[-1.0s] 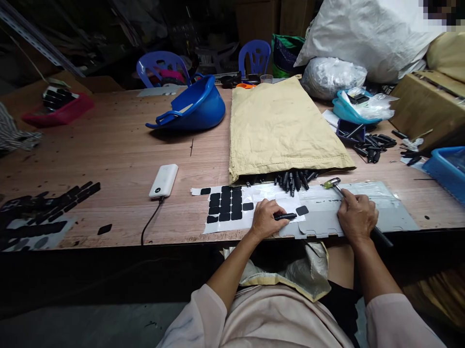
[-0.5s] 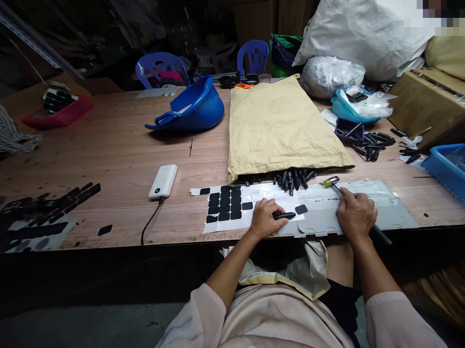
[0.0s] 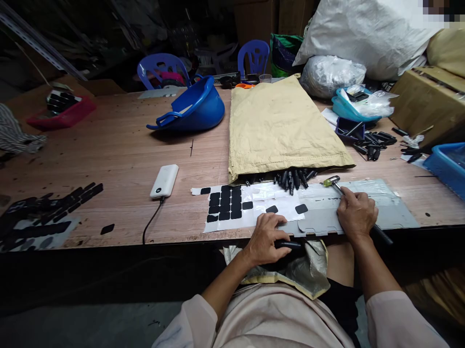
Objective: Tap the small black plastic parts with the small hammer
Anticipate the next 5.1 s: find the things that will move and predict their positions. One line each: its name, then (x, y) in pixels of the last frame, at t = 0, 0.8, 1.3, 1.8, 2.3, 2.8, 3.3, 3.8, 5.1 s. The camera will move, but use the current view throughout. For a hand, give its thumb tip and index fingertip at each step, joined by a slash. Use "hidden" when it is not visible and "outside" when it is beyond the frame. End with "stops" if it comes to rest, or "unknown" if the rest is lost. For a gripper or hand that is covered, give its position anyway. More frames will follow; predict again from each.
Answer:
small hammer with yellow head: (341, 193) (340, 193) (341, 193) (341, 193) (342, 197) (298, 216) (299, 217) (345, 193) (340, 190)
black pen-shaped plastic part: hidden hidden (283, 177) (286, 210) (286, 211) (283, 210) (283, 210) (286, 211) hidden
left hand: (288, 249)/(289, 241) (305, 270)/(305, 258) (285, 181)/(281, 184) (282, 214)/(280, 212) (283, 216)/(284, 209) (283, 215)/(284, 209) (283, 215)/(284, 210) (283, 215)/(284, 210) (292, 267)/(291, 256)
right hand: (344, 196)/(342, 189) (343, 198)/(342, 189) (344, 196)/(342, 189) (344, 196)/(342, 189) (343, 202)/(341, 193) (306, 226)/(295, 210) (308, 227)/(298, 212) (347, 198)/(345, 189) (342, 194)/(342, 187)

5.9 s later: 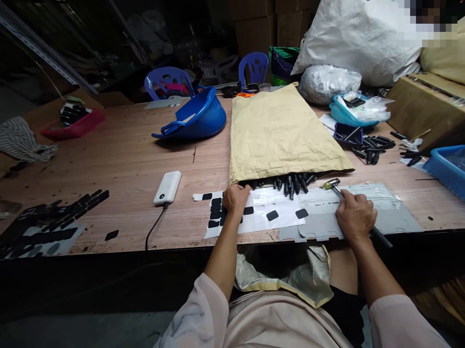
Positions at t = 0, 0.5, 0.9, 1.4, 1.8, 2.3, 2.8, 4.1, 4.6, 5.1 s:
small hammer with yellow head: (341, 195) (340, 194) (340, 194) (307, 219) (299, 224) (309, 222) (343, 196) stops
black pen-shaped plastic part: hidden hidden hidden hidden hidden hidden hidden (253, 186) (285, 216) (286, 215)
left hand: (246, 187)/(247, 193) (280, 219)/(278, 218) (285, 220)/(285, 214) (285, 219)/(286, 213) (285, 218)/(287, 214) (285, 219)/(287, 214) (286, 221)/(286, 215) (253, 189)/(252, 191) (279, 221)/(280, 218) (283, 219)/(284, 214)
right hand: (343, 197)/(342, 191) (343, 198)/(342, 191) (342, 196)/(342, 192) (311, 226)/(304, 213) (307, 233)/(296, 217) (316, 229)/(307, 214) (344, 199)/(343, 191) stops

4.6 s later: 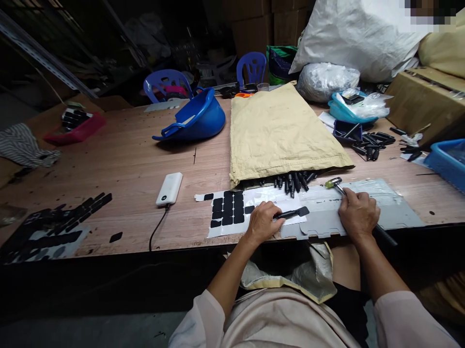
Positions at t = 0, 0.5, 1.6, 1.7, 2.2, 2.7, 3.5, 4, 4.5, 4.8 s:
small hammer with yellow head: (342, 193) (344, 194) (313, 213) (325, 204) (339, 194) stops
black pen-shaped plastic part: (287, 215) (288, 213) (288, 212) (288, 213) (288, 214) (291, 232) hidden hidden hidden hidden
black pen-shaped plastic part: hidden hidden hidden hidden hidden hidden hidden (260, 180) (284, 212) (285, 212)
left hand: (281, 219)/(282, 216) (285, 217)/(286, 212) (287, 217)/(287, 212) (287, 217)/(287, 212) (288, 218)/(286, 213) (289, 237)/(288, 230) (263, 190)/(262, 188) (261, 182)/(258, 187) (281, 215)/(281, 213) (285, 216)/(285, 210)
right hand: (345, 195)/(345, 189) (345, 195)/(345, 191) (319, 221)/(310, 207) (329, 210)/(323, 198) (341, 196)/(340, 191) stops

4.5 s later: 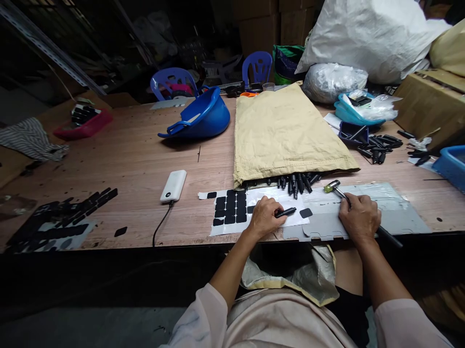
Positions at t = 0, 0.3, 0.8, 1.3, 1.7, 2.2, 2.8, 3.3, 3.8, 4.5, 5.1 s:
small hammer with yellow head: (343, 196) (342, 196) (308, 215) (308, 216) (335, 203) (344, 195) (344, 195) (344, 195) (344, 196) (343, 195) (333, 204)
black pen-shaped plastic part: (286, 213) (287, 212) (288, 211) (288, 212) (288, 213) (288, 214) (298, 257) hidden hidden hidden hidden
black pen-shaped plastic part: hidden hidden hidden hidden hidden hidden hidden (247, 184) (252, 188) (290, 213) (291, 212)
left hand: (284, 216)/(284, 214) (287, 217)/(288, 211) (289, 216)/(289, 210) (289, 217)/(289, 211) (288, 217)/(288, 211) (290, 218)/(288, 213) (298, 267)/(297, 258) (251, 182)/(246, 182) (252, 194)/(252, 196) (291, 218)/(291, 213) (292, 217)/(291, 212)
right hand: (344, 198)/(345, 195) (345, 197)/(344, 195) (312, 219)/(305, 208) (313, 223)/(303, 208) (338, 206)/(335, 199) (346, 196)/(346, 192) (346, 196)/(347, 193) (346, 196)/(346, 193) (346, 197)/(346, 194) (345, 197)/(346, 193) (334, 207)/(329, 202)

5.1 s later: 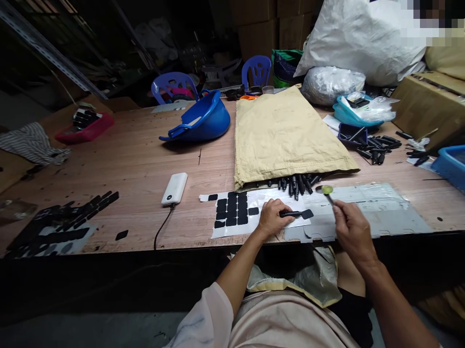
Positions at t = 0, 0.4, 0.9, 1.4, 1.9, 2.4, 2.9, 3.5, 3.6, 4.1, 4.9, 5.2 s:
small hammer with yellow head: (333, 205) (309, 218) (309, 222) (346, 200) (341, 193) (341, 193) (341, 191) (340, 192) (340, 191) (333, 202) (309, 219) (343, 200)
black pen-shaped plastic part: (292, 214) (292, 214) (290, 214) (292, 215) (292, 220) (302, 267) hidden hidden hidden hidden hidden hidden
black pen-shaped plastic part: hidden hidden hidden hidden hidden hidden (256, 180) (287, 214) stops
left hand: (293, 218)/(292, 213) (293, 218)/(293, 213) (293, 218)/(293, 213) (292, 219)/(292, 214) (295, 226)/(294, 220) (303, 275)/(300, 265) (259, 179)/(254, 185) (288, 219)/(286, 216) (289, 219)/(289, 214) stops
right hand: (335, 208)/(329, 203) (313, 224)/(305, 211) (316, 227)/(307, 214) (349, 201)/(346, 196) (343, 193)/(341, 188) (342, 193)/(341, 189) (342, 193)/(342, 189) (342, 193)/(342, 189) (342, 192)/(342, 189) (331, 203)/(327, 195) (316, 223)/(305, 213) (344, 201)/(340, 194)

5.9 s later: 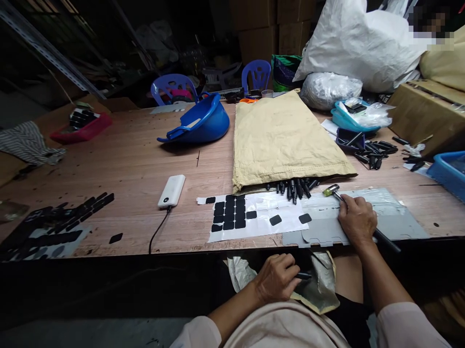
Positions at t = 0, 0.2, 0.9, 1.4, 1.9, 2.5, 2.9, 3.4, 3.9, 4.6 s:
small hammer with yellow head: (341, 200) (341, 200) (340, 200) (342, 199) (308, 223) (313, 224) (340, 202) stops
black pen-shaped plastic part: hidden hidden (263, 190) (290, 218) (291, 217) (291, 217) (292, 218) (295, 270) hidden hidden
left hand: (299, 281)/(298, 275) (302, 279)/(304, 270) (263, 194)/(262, 194) (288, 222)/(288, 217) (289, 223)/(288, 217) (288, 222)/(288, 217) (290, 221)/(289, 217) (292, 279)/(292, 274) (276, 189)/(277, 196) (275, 223)/(277, 219)
right hand: (342, 201)/(341, 196) (342, 201)/(341, 196) (342, 201)/(342, 197) (343, 201)/(343, 197) (311, 229)/(301, 214) (317, 226)/(308, 213) (342, 203)/(340, 198) stops

